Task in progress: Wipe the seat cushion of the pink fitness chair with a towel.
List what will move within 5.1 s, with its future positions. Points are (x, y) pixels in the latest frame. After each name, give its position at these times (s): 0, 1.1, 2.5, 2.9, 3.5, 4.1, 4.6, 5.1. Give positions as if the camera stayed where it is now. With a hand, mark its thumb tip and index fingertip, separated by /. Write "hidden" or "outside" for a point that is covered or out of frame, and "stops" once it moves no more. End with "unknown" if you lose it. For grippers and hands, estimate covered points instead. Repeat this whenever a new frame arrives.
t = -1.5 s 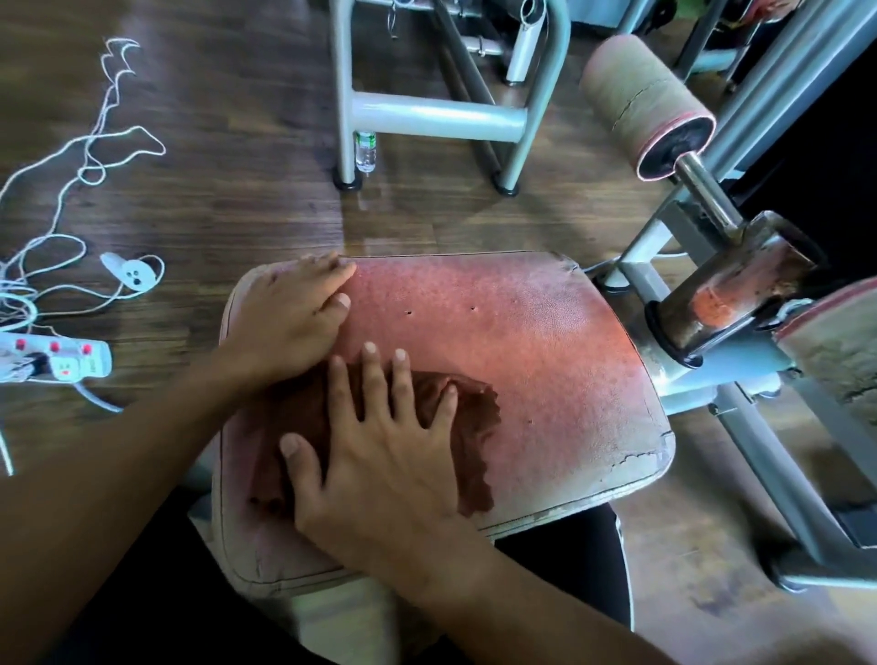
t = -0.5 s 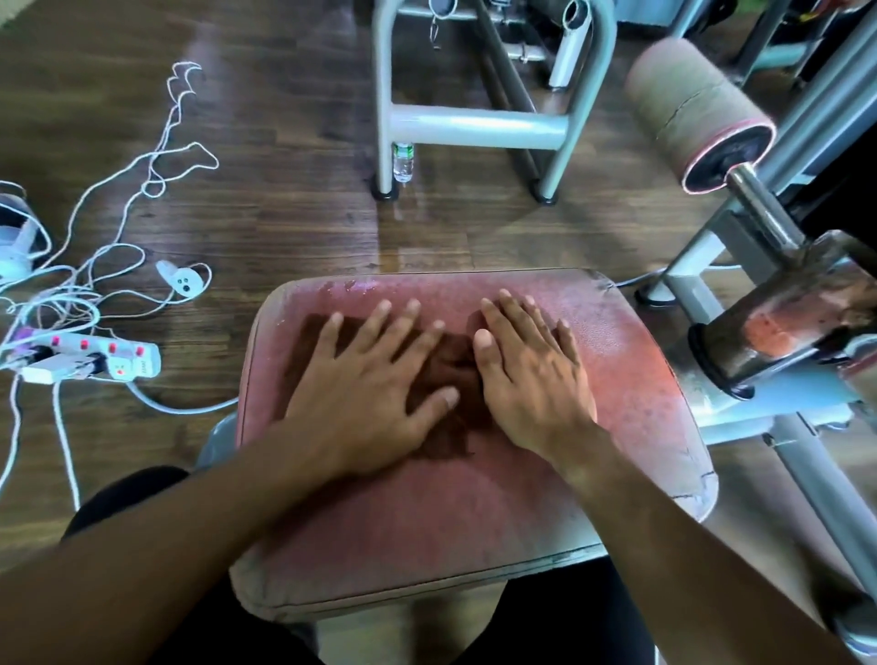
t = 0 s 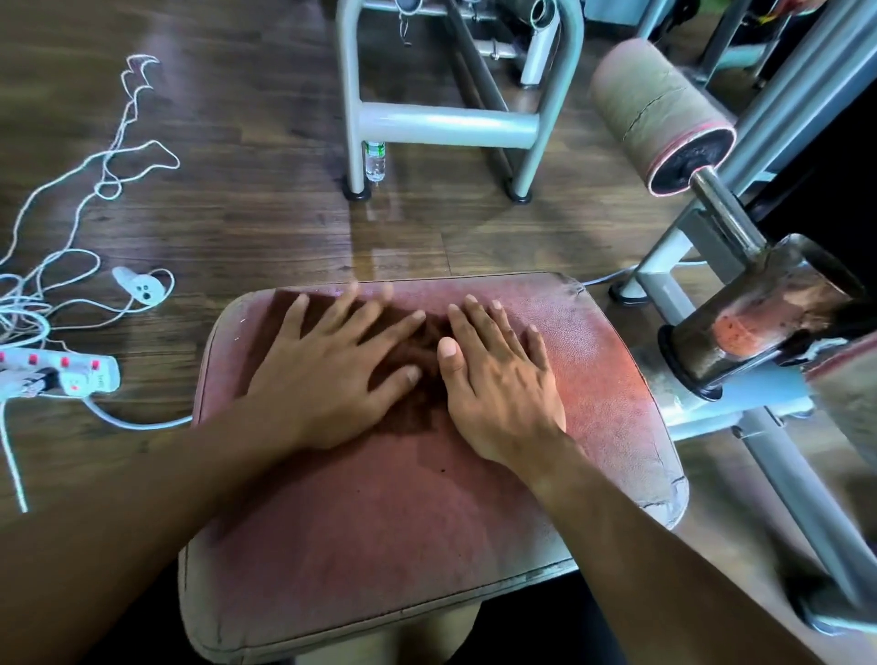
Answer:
brown towel: (354, 357) (310, 354) (302, 537) (429, 481) (439, 364) (497, 331) (561, 324) (598, 412)
left hand: (414, 366)/(417, 302) (363, 355)/(356, 294) (388, 539)/(365, 457) (501, 466)/(476, 388) (330, 354)/(303, 296) (357, 361)/(341, 299) stops
right hand: (451, 342)/(452, 300) (439, 353)/(449, 300) (440, 355)/(451, 304) (471, 317)/(461, 292) (358, 375)/(373, 311) (434, 330)/(440, 281) (511, 318)/(522, 280) (556, 421)/(557, 353)

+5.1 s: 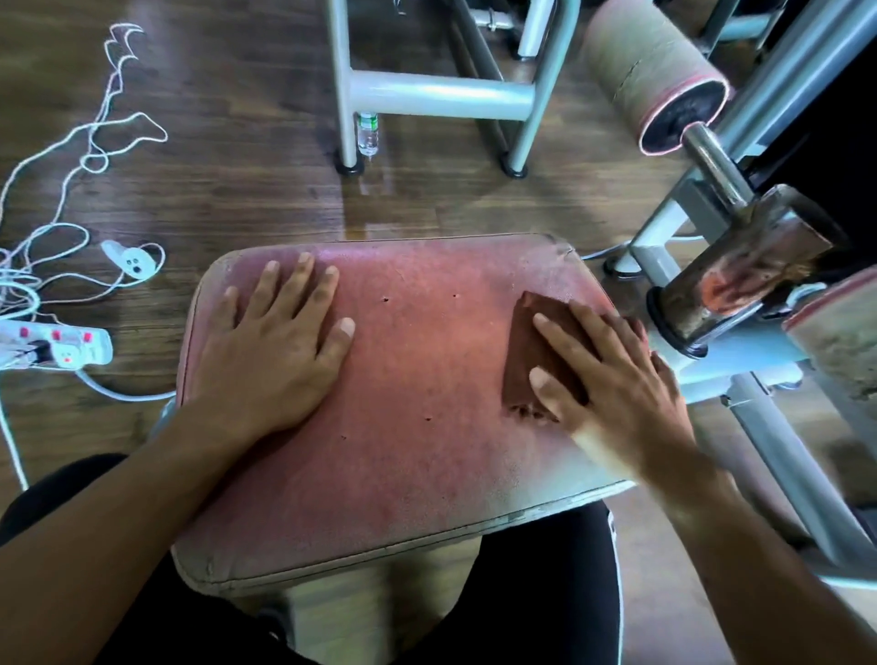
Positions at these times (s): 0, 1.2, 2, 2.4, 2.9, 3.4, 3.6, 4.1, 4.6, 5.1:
brown towel: (582, 363) (346, 440) (294, 428) (292, 324) (469, 289) (464, 295) (519, 294) (382, 349) (464, 371) (527, 352)
left hand: (344, 319)/(327, 262) (260, 295)/(262, 256) (354, 429)/(338, 360) (350, 308)/(326, 251) (529, 274)/(513, 239) (327, 300)/(318, 247) (323, 295)/(319, 246) (277, 266)/(292, 242) (313, 300)/(301, 259) (317, 304)/(306, 259)
right hand: (540, 372)/(544, 308) (322, 422)/(324, 345) (486, 352)/(486, 305) (483, 350)/(485, 306) (532, 343)/(533, 315) (431, 289)/(429, 245) (493, 288)/(502, 248) (318, 350)/(326, 285) (416, 376)/(422, 315) (490, 358)/(496, 297)

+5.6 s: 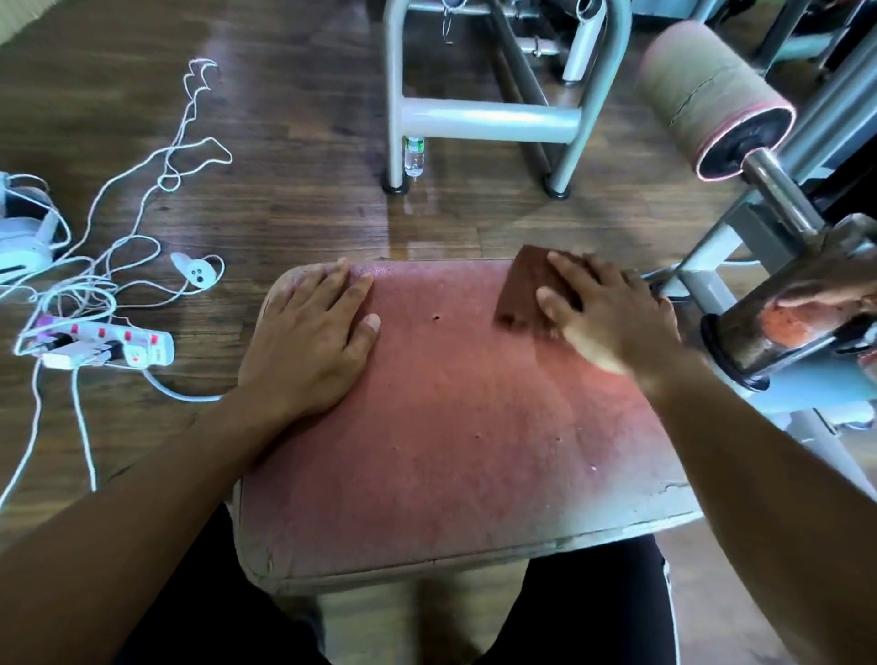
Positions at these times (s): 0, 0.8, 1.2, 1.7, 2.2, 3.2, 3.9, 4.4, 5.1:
brown towel: (575, 299) (619, 416) (471, 372) (486, 386) (490, 309) (350, 359) (483, 421) (505, 351) (615, 331)
left hand: (374, 316)/(364, 274) (373, 316)/(361, 277) (369, 313)/(360, 275) (534, 402)/(542, 333) (544, 322)/(540, 272) (376, 372)/(372, 313) (549, 429)/(540, 355) (387, 347)/(375, 287) (388, 358)/(381, 298)
right hand: (544, 289)/(557, 253) (580, 428)/(596, 373) (411, 374)/(426, 315) (589, 346)/(587, 317) (564, 350)/(574, 309) (551, 356)/(552, 309) (567, 342)/(562, 307) (430, 352)/(435, 298) (567, 328)/(575, 287)

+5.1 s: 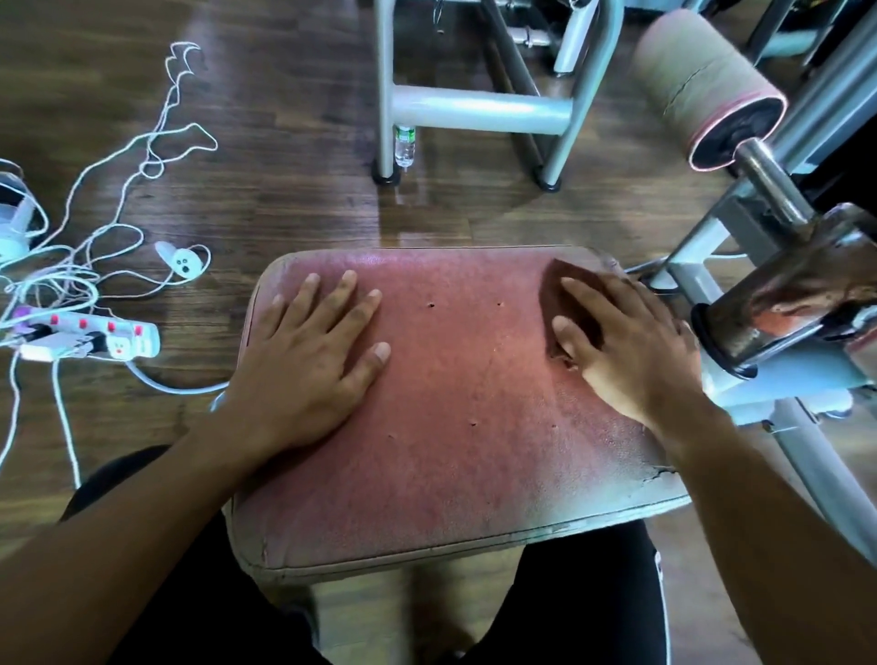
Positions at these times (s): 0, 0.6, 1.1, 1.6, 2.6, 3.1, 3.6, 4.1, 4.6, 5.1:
brown towel: (610, 318) (420, 438) (409, 457) (564, 302) (424, 291) (549, 296) (599, 335) (611, 420) (505, 414) (483, 344)
left hand: (384, 345)/(375, 285) (357, 319)/(363, 279) (351, 311)/(364, 279) (367, 340)/(366, 289) (339, 424)/(318, 355) (384, 343)/(349, 274) (394, 331)/(363, 270) (384, 333)/(363, 275) (373, 337)/(362, 280) (459, 325)/(439, 255)
right hand: (563, 315)/(570, 275) (314, 478)/(331, 388) (294, 520)/(313, 419) (490, 295)/(511, 252) (342, 295)/(349, 245) (490, 302)/(487, 261) (541, 349)/(540, 294) (517, 429)/(528, 367) (414, 435)/(420, 363) (550, 293)/(546, 265)

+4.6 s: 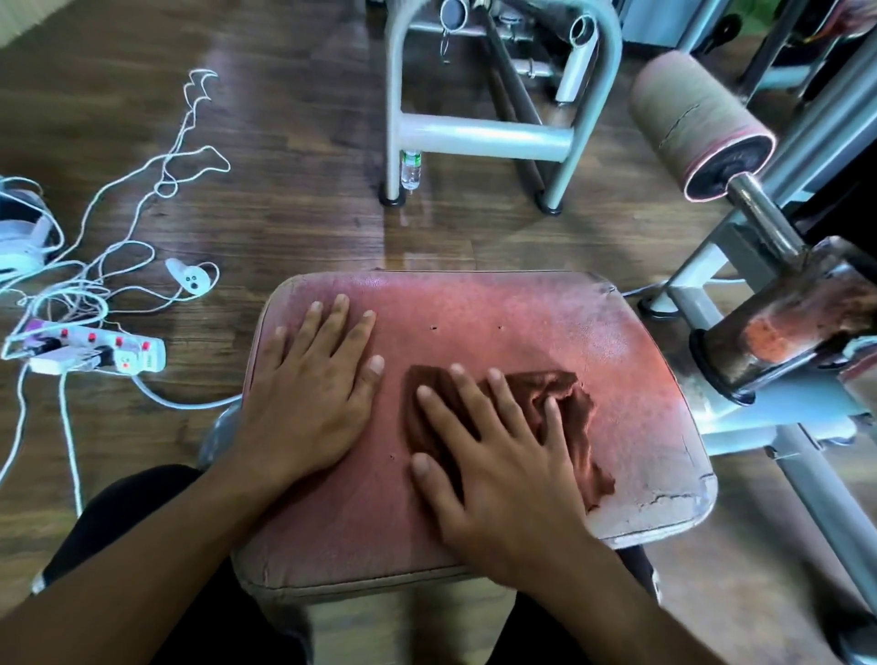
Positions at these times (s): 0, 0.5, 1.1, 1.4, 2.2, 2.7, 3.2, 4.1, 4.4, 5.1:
brown towel: (504, 436) (484, 367) (391, 313) (353, 383) (451, 474) (504, 397) (531, 330) (539, 377) (497, 391) (549, 386)
left hand: (377, 358)/(367, 302) (460, 348)/(442, 280) (447, 321)/(440, 276) (407, 396)/(401, 328) (532, 522)/(504, 439) (461, 357)/(459, 299) (402, 373)/(388, 310) (402, 374)/(390, 308) (395, 377)/(390, 311) (394, 374)/(388, 308)
right hand: (415, 456)/(422, 384) (549, 318)/(546, 290) (543, 353)/(541, 309) (538, 355)/(542, 311) (550, 350)/(543, 314) (459, 375)/(459, 325) (469, 316)/(476, 277) (461, 355)/(485, 306) (427, 397)/(435, 333) (491, 387)/(501, 332)

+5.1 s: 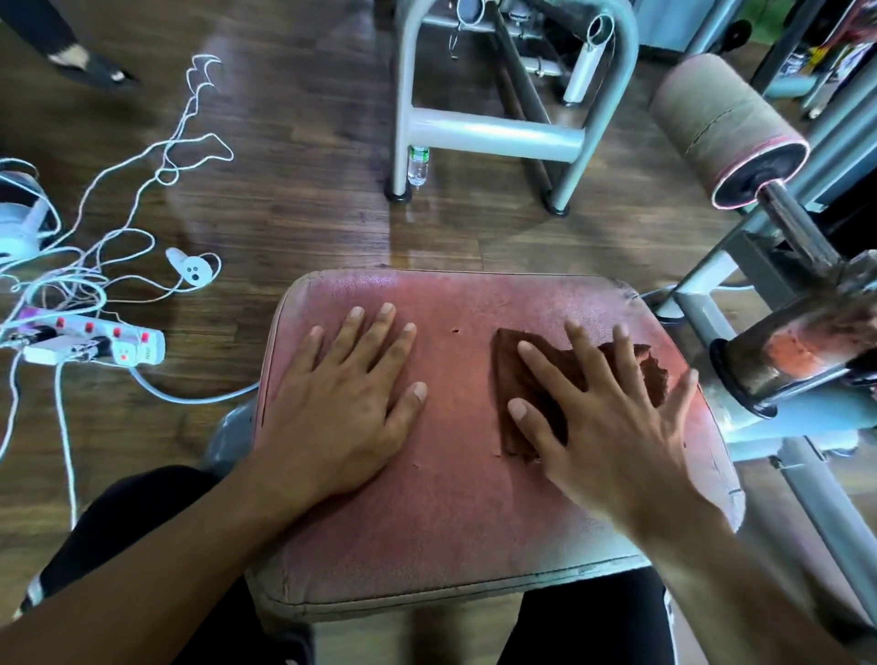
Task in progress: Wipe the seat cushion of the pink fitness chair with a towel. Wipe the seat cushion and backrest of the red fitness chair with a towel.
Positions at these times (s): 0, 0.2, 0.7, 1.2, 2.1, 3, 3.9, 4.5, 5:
brown towel: (578, 395) (582, 396) (583, 405) (570, 323) hidden outside outside outside outside
left hand: (419, 379)/(410, 309) (419, 381)/(410, 315) (414, 389)/(403, 333) (211, 624)/(250, 401) unknown
right hand: (519, 395)/(526, 337) (506, 402)/(529, 339) (547, 409)/(549, 381) (567, 402)/(513, 326) unknown

